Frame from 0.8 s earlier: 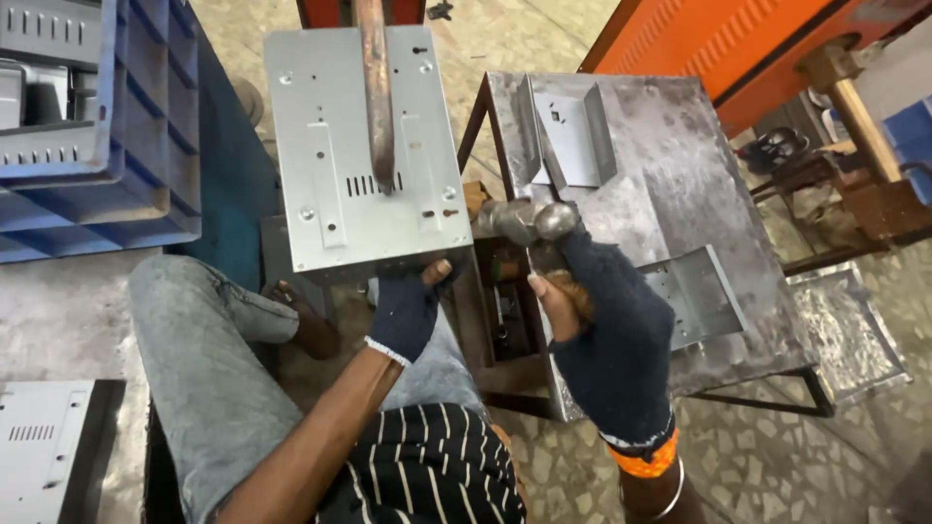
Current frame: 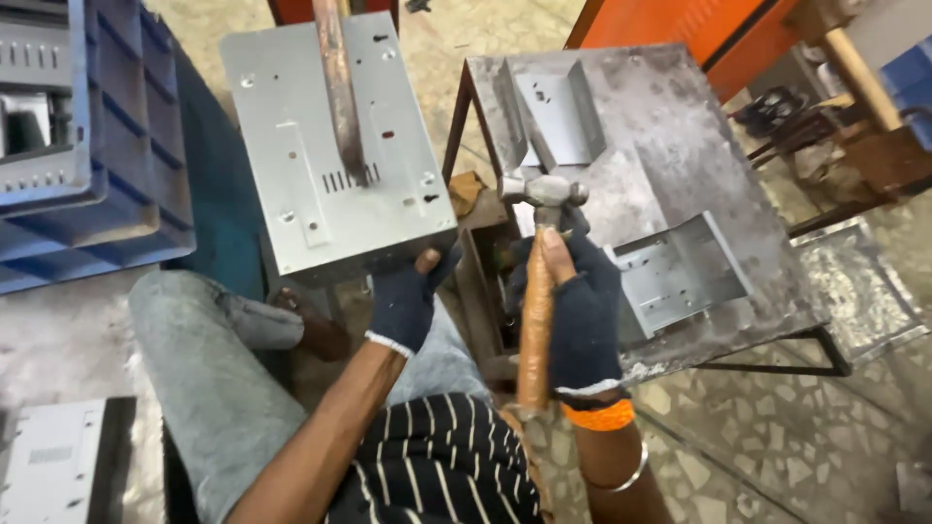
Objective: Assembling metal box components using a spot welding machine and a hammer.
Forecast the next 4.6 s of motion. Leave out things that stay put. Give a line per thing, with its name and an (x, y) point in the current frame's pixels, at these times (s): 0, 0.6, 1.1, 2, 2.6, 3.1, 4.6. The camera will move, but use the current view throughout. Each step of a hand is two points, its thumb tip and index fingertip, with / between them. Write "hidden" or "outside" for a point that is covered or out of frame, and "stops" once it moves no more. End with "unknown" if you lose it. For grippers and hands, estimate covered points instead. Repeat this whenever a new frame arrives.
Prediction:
grey sheet metal box with vent slots: (341, 153) (353, 139) (345, 153) (385, 216) (435, 151) (451, 142) (452, 148)
ball-peen hammer with wooden handle: (542, 284) (558, 240) (555, 235) stops
left hand: (441, 249)/(422, 220) (420, 252)/(426, 242) (418, 257)/(427, 253) (324, 165)/(315, 147) (354, 160)/(323, 99) (366, 177)/(337, 95) (315, 160)/(362, 138)
right hand: (541, 237)/(524, 249) (542, 229)/(543, 214) (506, 165)/(502, 166) (445, 143)/(456, 134) (402, 99)/(430, 127) (405, 111)/(438, 143) (412, 133)/(437, 154)

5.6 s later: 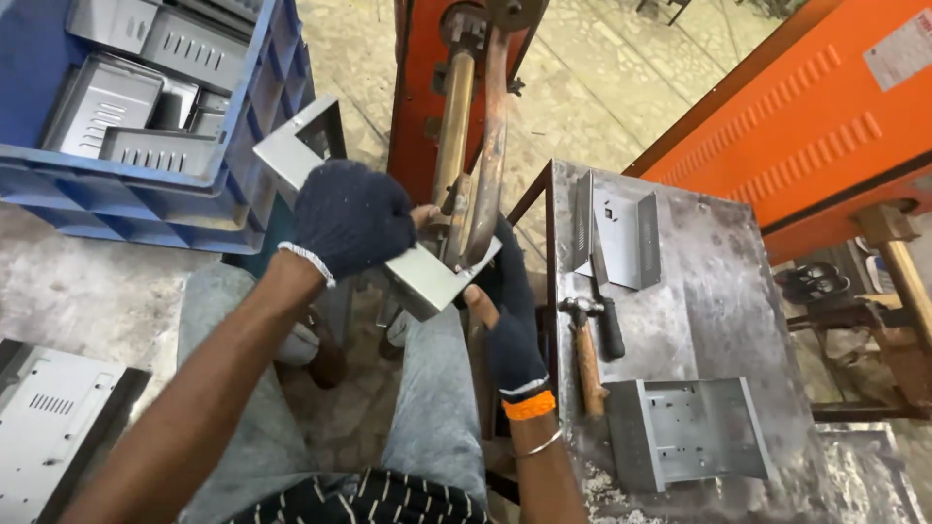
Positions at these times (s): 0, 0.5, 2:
grey sheet metal box with vent slots: (367, 221) (376, 197) (396, 197)
left hand: (433, 214)/(391, 228) (431, 203)/(409, 208) (439, 209)/(422, 206)
right hand: (468, 284)/(498, 223) (463, 269)/(489, 213) (517, 236)/(501, 212)

